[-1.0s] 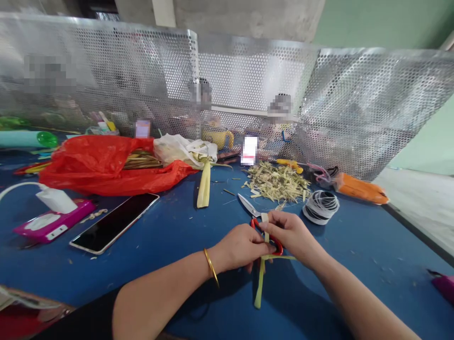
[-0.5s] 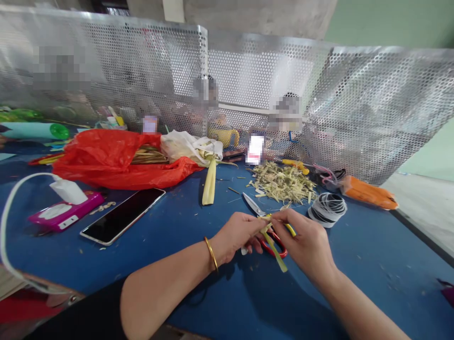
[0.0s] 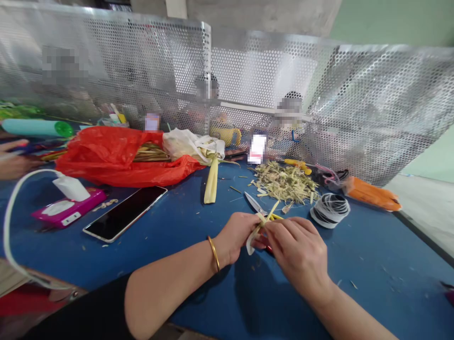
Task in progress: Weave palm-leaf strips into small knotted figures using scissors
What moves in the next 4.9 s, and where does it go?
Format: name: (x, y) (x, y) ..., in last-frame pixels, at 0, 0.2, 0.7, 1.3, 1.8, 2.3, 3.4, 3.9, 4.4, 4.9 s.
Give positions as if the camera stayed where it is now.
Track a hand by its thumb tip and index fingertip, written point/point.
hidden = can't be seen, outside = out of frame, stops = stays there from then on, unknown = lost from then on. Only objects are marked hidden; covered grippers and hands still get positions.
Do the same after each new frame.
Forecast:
knotted palm-leaf figure: (262, 224) (264, 221) (266, 215) (268, 217) (266, 221) (268, 221) (266, 217) (268, 217) (267, 215) (268, 221)
left hand: (266, 221)/(270, 229) (262, 217)/(268, 223) (272, 218)/(274, 220) (270, 216)/(275, 214) (268, 214)/(273, 217) (270, 217)/(275, 215) (270, 219)/(272, 219) (274, 222)/(273, 219) (273, 216)/(266, 212) (270, 223)/(264, 216)
right hand: (271, 228)/(266, 232) (270, 228)/(266, 233) (258, 240)/(250, 239) (274, 219)/(276, 227) (270, 222)/(271, 229) (274, 219)/(276, 229) (274, 222)/(267, 225) (271, 218)/(275, 228) (278, 214)/(272, 214) (272, 217)/(272, 222)

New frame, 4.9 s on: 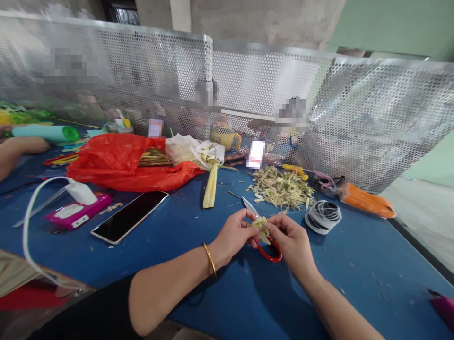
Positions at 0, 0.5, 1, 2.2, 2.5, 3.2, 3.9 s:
knotted palm-leaf figure: (261, 227) (259, 227) (259, 231) (262, 231) (264, 242) (266, 245) (258, 228)
left hand: (263, 229)/(257, 222) (262, 229)/(258, 225) (260, 233)/(258, 227) (263, 236)/(264, 235) (262, 242)/(267, 245) (266, 254)/(264, 258) (268, 224)/(261, 235)
right hand: (264, 223)/(265, 228) (263, 230)/(265, 237) (264, 232)/(266, 238) (262, 227)/(265, 224) (261, 229)/(263, 233) (266, 222)/(269, 231) (274, 215)/(272, 224)

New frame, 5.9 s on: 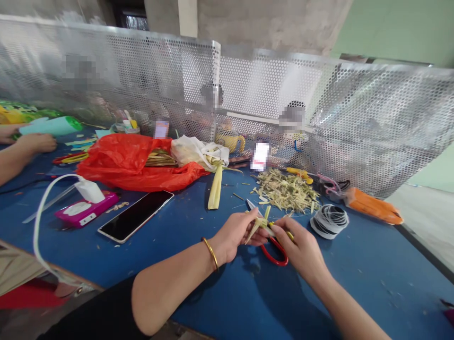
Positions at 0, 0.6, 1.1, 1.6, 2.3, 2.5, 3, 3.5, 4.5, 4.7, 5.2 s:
knotted palm-leaf figure: (261, 224) (263, 226) (267, 250) (271, 252) (269, 240) (263, 215) (263, 221) (260, 217) (264, 222) (267, 230) (270, 241)
left hand: (264, 209)/(266, 226) (273, 224)/(262, 229) (280, 246)/(278, 257) (287, 249)/(280, 261) (279, 234)/(275, 245) (271, 216)/(271, 220) (274, 224)/(270, 216) (266, 216)/(266, 214) (268, 212)/(264, 226) (277, 229)/(268, 236) (281, 241)/(272, 248)
right hand: (271, 227)/(273, 234) (266, 236)/(279, 254) (268, 230)/(270, 240) (274, 223)/(275, 233) (277, 220)/(277, 227) (276, 230)/(272, 230) (262, 233)/(268, 252) (267, 234)/(267, 246) (274, 222)/(273, 236) (274, 221)/(272, 228) (275, 224)/(279, 235)

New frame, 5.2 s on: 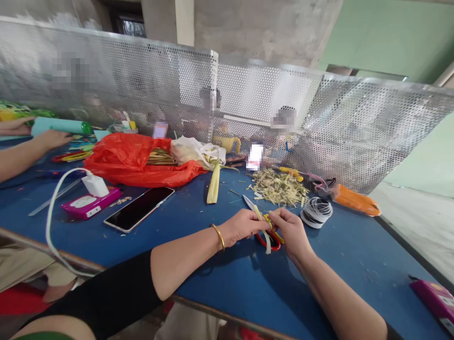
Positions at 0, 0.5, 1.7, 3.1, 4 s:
knotted palm-leaf figure: (265, 228) (263, 224) (263, 234) (242, 218) (242, 218)
left hand: (273, 226)/(266, 233) (274, 218)/(268, 232) (276, 233)/(274, 248) (251, 187)/(251, 190) (251, 171)/(252, 176)
right hand: (268, 211)/(272, 222) (274, 205)/(272, 215) (262, 222)/(263, 228) (323, 205)/(331, 197) (278, 219)/(277, 220)

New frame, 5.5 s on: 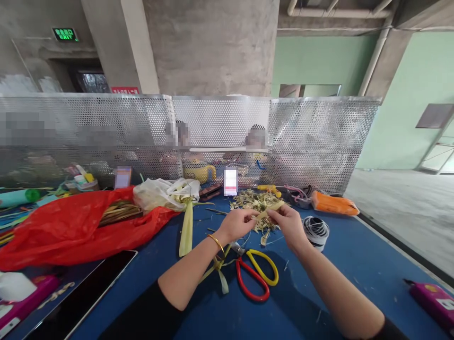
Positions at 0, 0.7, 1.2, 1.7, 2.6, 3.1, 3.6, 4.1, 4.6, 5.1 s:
wide pale palm-leaf strip: (267, 212) (258, 240) (255, 243) (253, 245) (250, 261) (248, 261) (250, 263) (265, 251) (277, 241) (262, 281)
left hand: (254, 222)/(260, 216) (265, 233)/(265, 243) (255, 249)/(251, 251) (251, 245)/(252, 248) (259, 249)/(257, 256) (256, 252)/(253, 249) (260, 257)/(252, 252) (271, 275)/(268, 273) (269, 276)/(271, 284) (259, 250)/(259, 251)
right hand: (266, 209)/(269, 212) (260, 235)/(262, 230) (256, 244)/(259, 245) (263, 235)/(268, 240) (258, 242)/(262, 245) (258, 238)/(265, 250) (257, 240)/(261, 245) (275, 225)/(276, 231) (294, 214)/(294, 217) (258, 249)/(260, 245)

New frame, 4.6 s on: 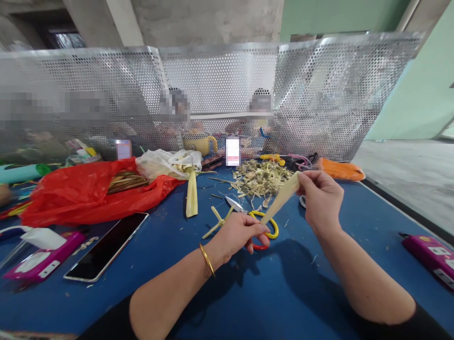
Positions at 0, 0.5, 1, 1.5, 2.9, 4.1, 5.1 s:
wide pale palm-leaf strip: (279, 199) (263, 232) (263, 233) (260, 233) (235, 199) (253, 205) (247, 228)
left hand: (270, 229)/(271, 236) (261, 206)/(261, 208) (260, 208)/(259, 211) (258, 209)/(258, 213) (226, 186)/(224, 191) (245, 197)/(244, 200) (262, 219)/(259, 226)
right hand: (298, 173)/(299, 177) (260, 206)/(262, 204) (259, 205)/(261, 209) (256, 206)/(261, 211) (321, 185)/(313, 187) (263, 207)/(268, 215) (262, 213)/(254, 212)

